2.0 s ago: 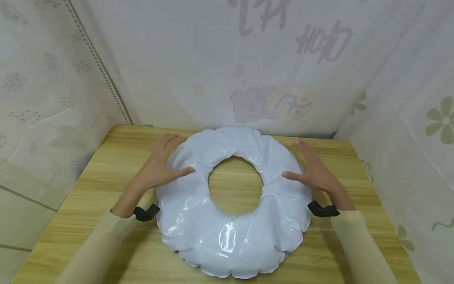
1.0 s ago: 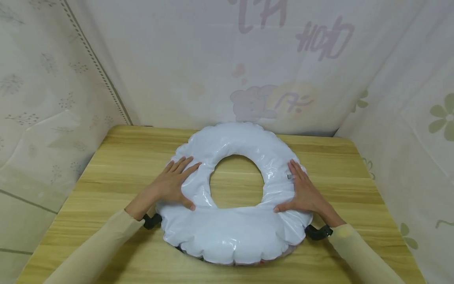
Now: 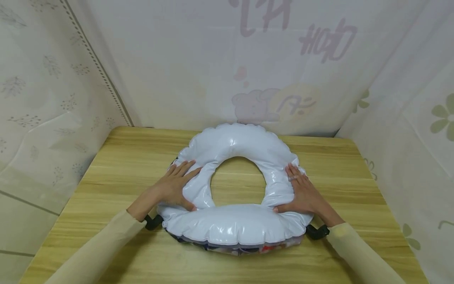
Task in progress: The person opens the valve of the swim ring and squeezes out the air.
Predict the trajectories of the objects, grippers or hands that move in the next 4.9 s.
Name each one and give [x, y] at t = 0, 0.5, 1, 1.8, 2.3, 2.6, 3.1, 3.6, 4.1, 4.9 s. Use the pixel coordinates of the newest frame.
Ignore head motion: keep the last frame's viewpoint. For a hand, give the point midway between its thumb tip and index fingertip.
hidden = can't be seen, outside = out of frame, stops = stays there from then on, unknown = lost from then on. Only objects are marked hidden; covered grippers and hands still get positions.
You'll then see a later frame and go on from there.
right hand: [277, 189] [276, 189] [278, 187] [260, 207] unknown

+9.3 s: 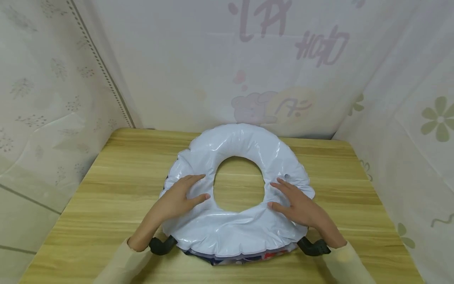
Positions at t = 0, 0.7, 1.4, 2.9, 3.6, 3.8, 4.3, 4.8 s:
left hand: [200, 187] [215, 143] [224, 133] [227, 139] stops
right hand: [265, 194] [256, 147] [243, 135] [240, 139] unknown

